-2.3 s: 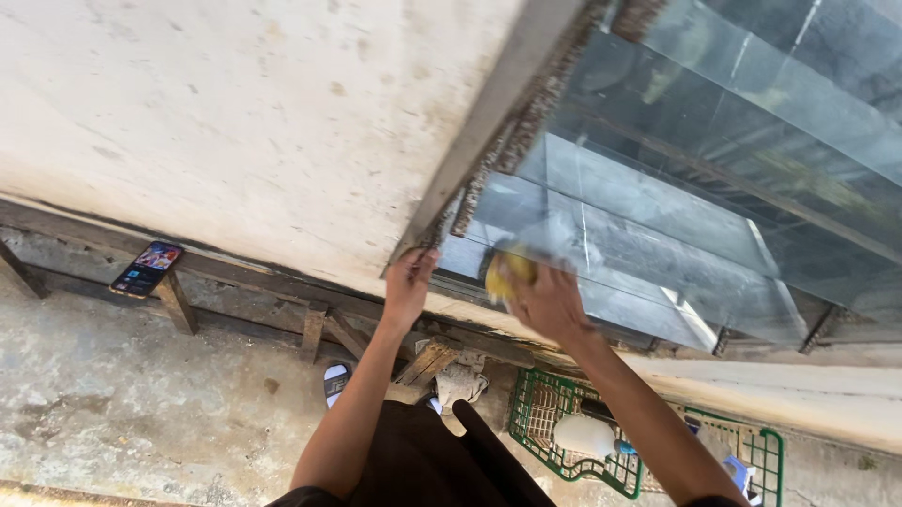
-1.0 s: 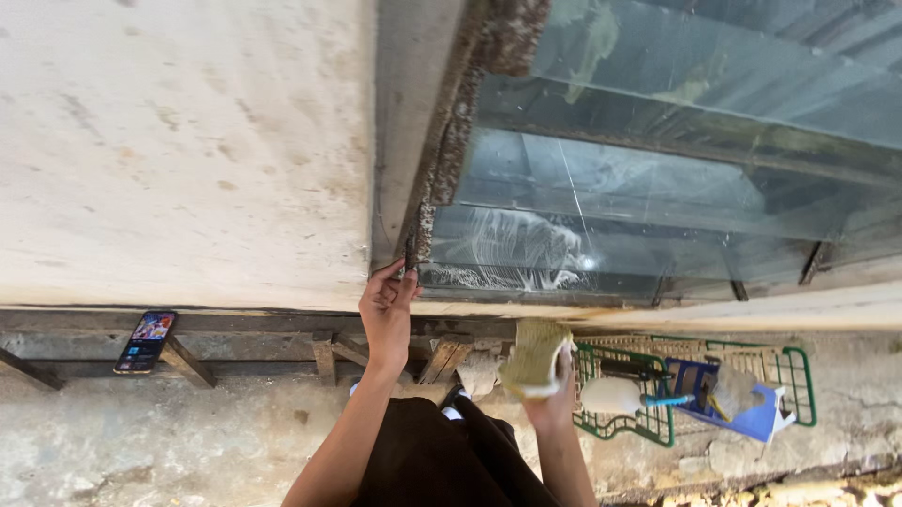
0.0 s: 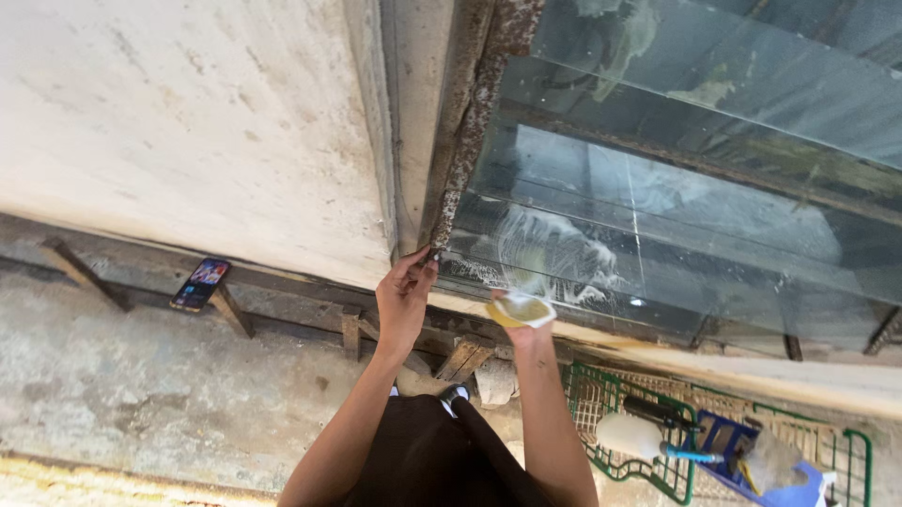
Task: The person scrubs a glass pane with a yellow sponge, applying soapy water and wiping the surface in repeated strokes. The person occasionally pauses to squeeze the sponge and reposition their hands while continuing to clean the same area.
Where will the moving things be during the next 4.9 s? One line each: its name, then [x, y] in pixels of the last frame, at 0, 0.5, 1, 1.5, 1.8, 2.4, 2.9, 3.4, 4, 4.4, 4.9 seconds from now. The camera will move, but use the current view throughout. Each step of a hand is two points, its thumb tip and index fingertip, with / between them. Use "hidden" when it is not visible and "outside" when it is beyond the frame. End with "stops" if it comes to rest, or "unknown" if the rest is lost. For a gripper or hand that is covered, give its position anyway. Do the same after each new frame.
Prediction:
yellow sponge: [523, 300] [510, 291] [523, 289] [508, 272] [538, 267] [492, 279] [521, 290] [558, 273] [500, 278] [525, 298] [590, 333]
right hand: [539, 269]/[514, 259] [540, 288]/[514, 279] [556, 310]/[518, 281] [533, 269]/[486, 257] [557, 279]/[525, 261] [511, 266]/[495, 262] [527, 282]/[507, 273] [587, 272]/[551, 253] [506, 276]/[484, 267] [530, 300]/[515, 284] [609, 344]/[603, 317]

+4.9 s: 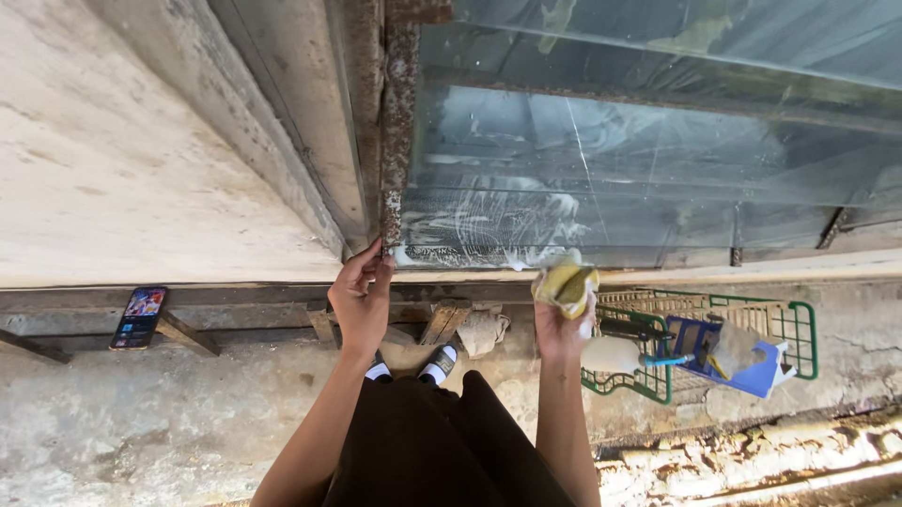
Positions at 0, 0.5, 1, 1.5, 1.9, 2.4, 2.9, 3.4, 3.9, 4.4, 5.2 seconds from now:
yellow sponge: [567, 286] [523, 315] [463, 231] [471, 221] [497, 236] [433, 225] [441, 188] [484, 201] [505, 248] [482, 183] [446, 189]
left hand: [389, 260]/[381, 240] [390, 263]/[383, 240] [390, 263]/[382, 240] [392, 262]/[384, 241] [390, 258]/[383, 240] [400, 247]/[392, 233] [397, 241]/[405, 243] [384, 247]/[390, 244] stops
right hand: [587, 294]/[576, 267] [536, 311]/[539, 289] [451, 254]/[458, 220] [456, 235]/[479, 196] [476, 229]/[472, 209] [428, 237]/[425, 208] [448, 258]/[440, 219] [482, 229]/[483, 212] [510, 216]/[519, 223] [489, 214]/[486, 183] [437, 194]/[432, 179]

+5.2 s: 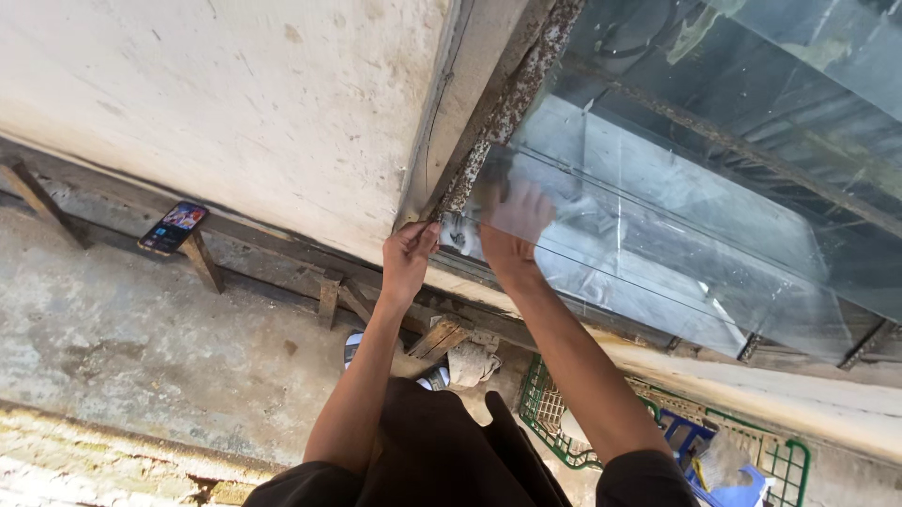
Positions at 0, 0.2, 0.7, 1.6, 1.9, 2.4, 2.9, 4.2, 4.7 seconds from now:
yellow sponge: [503, 197] [553, 211] [521, 201] [560, 242] [553, 239] [567, 232] [517, 233] [537, 214] [573, 224]
right hand: [494, 199]/[494, 184] [547, 208]/[553, 187] [478, 219]/[494, 184] [518, 285]/[555, 205] [525, 246]/[540, 210] [543, 227]/[565, 197] [496, 244]/[499, 207] [517, 225]/[513, 202] [555, 249]/[575, 223]

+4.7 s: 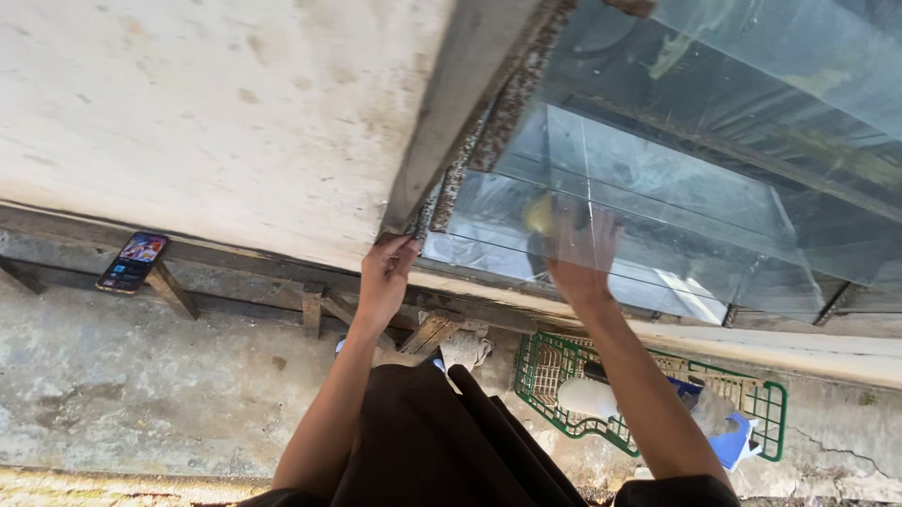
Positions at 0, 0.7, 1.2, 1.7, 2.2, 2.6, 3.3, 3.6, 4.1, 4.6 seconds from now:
yellow sponge: [554, 218] [540, 243] [516, 235] [601, 318] [607, 238] [568, 233] [541, 236] [549, 237] [490, 245] [514, 210]
right hand: [539, 245]/[556, 218] [523, 244]/[542, 234] [504, 247]/[522, 216] [586, 326]/[611, 308] [578, 233]/[621, 212] [534, 224]/[555, 205] [524, 248]/[523, 222] [534, 229]/[537, 211] [469, 257]/[480, 225] [483, 224]/[506, 194]

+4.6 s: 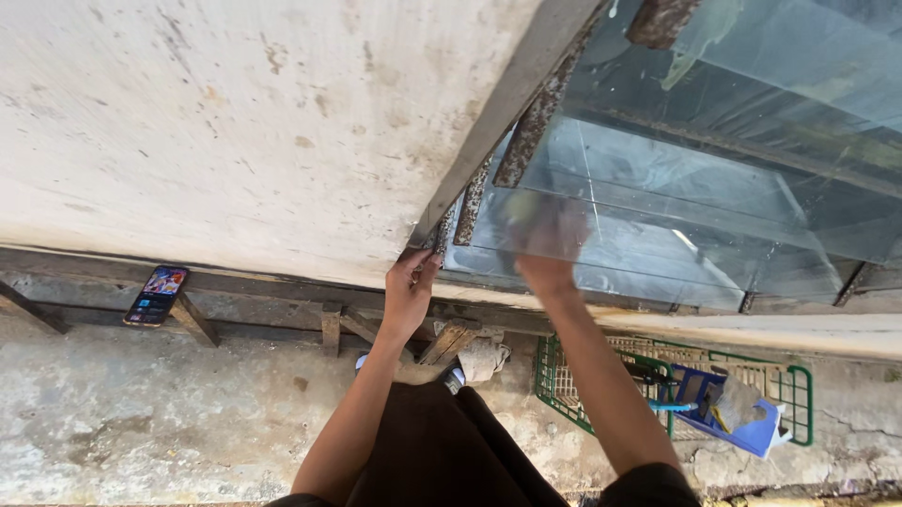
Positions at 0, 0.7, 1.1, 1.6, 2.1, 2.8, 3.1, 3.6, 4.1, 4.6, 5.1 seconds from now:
yellow sponge: [536, 218] [515, 258] [539, 285] [552, 261] [571, 219] [577, 240] [611, 216] [528, 232] [501, 224] [509, 228] [567, 276]
right hand: [507, 233]/[527, 204] [498, 240]/[495, 251] [514, 288]/[520, 272] [548, 272]/[534, 236] [567, 253]/[551, 227] [568, 250]/[561, 240] [598, 222]/[591, 213] [526, 255]/[514, 216] [476, 260]/[478, 252] [487, 243]/[482, 222] [556, 301]/[562, 275]

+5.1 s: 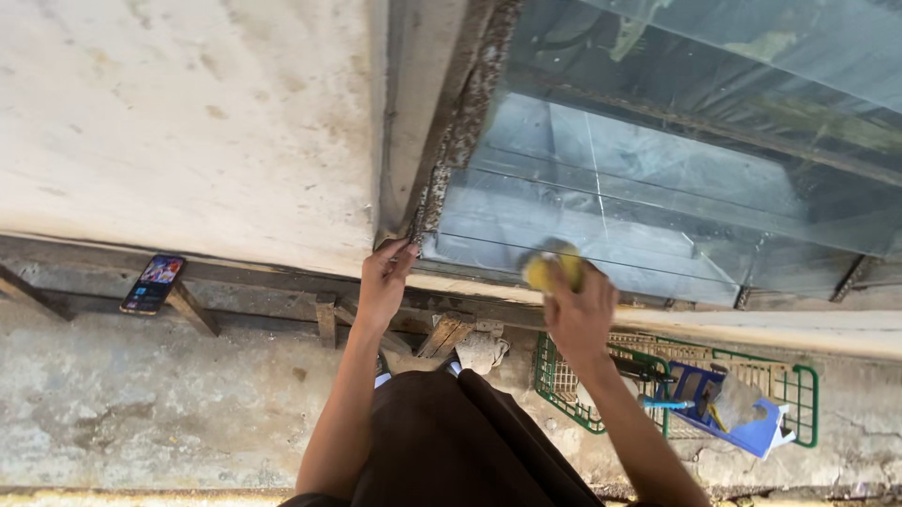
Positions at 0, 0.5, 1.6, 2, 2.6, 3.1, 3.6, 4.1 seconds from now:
yellow sponge: [554, 269] [539, 262] [559, 250] [522, 251] [448, 275] [509, 263] [519, 199] [505, 205]
left hand: [414, 250]/[419, 245] [416, 247]/[422, 244] [419, 247]/[422, 244] [414, 251]/[417, 245] [410, 247]/[405, 232] [417, 233]/[412, 221] [418, 236]/[413, 222] [405, 240]/[402, 227]
right hand: [544, 295]/[548, 268] [550, 277]/[537, 255] [576, 252]/[545, 236] [542, 252]/[524, 236] [468, 264]/[445, 251] [509, 277]/[518, 249] [493, 220]/[501, 188] [482, 222]/[528, 185]

